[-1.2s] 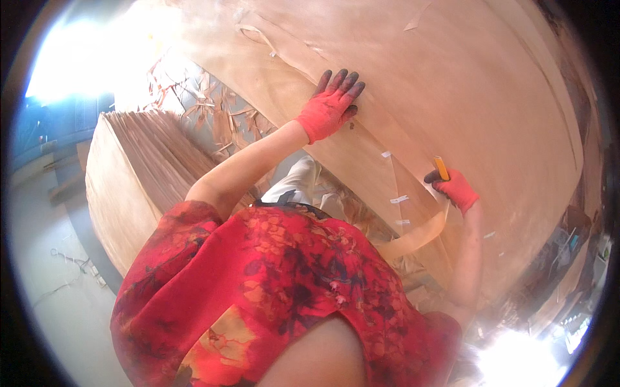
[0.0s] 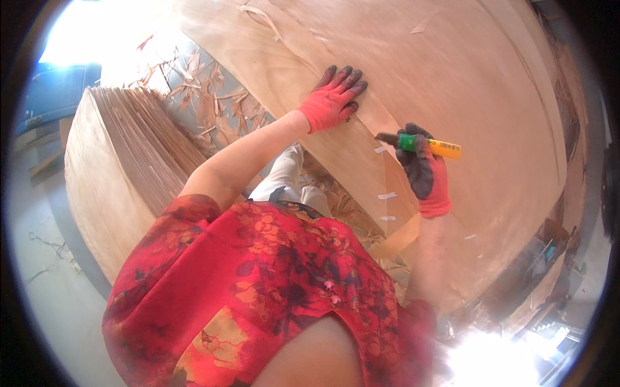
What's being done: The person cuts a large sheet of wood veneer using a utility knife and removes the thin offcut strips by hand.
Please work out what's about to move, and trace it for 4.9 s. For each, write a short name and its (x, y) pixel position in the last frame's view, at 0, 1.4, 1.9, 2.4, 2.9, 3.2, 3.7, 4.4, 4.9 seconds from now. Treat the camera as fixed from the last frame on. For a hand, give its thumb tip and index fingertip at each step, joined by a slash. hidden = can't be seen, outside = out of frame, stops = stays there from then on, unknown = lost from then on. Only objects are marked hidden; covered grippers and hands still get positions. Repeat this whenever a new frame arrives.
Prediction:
green and yellow utility knife: (418, 144) (410, 117) (389, 132) (361, 119) (386, 141) (418, 156) (370, 97) (400, 167) (426, 193)
long thin veneer strip: (411, 226) (411, 226) (411, 226) (411, 226) (411, 226) (411, 226) (411, 226) (411, 226) (416, 173)
right hand: (423, 136)/(412, 128) (402, 123)/(402, 113) (384, 138)/(393, 120) (358, 128)/(366, 104) (392, 152)/(382, 128) (425, 164)/(413, 146) (386, 111)/(366, 96) (400, 178)/(401, 155) (416, 196)/(439, 179)

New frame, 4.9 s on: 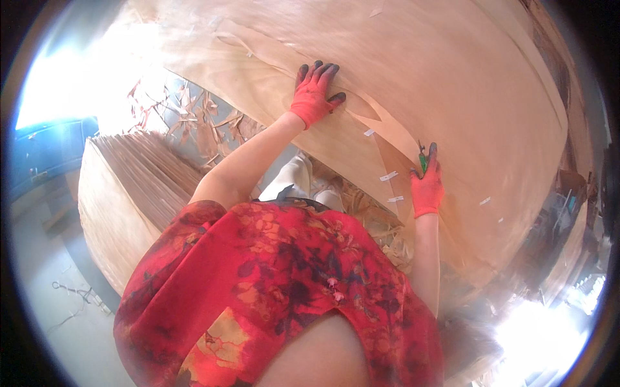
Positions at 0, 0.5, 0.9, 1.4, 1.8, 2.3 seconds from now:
green and yellow utility knife: (423, 163) (397, 164) (370, 116) (378, 119) (379, 137) (379, 137)
long thin veneer strip: (405, 143) (330, 153) (336, 141) (250, 148) (302, 175) hidden
left hand: (342, 95)/(334, 66) (339, 100)/(336, 79) (340, 99)/(339, 81) (235, 138)/(240, 129) (225, 188)/(221, 183) (345, 217)/(342, 211)
right hand: (416, 168)/(433, 146) (387, 175)/(391, 155) (366, 136)/(369, 120) (365, 139)/(371, 126) (407, 248)/(417, 240) (439, 296)/(444, 290)

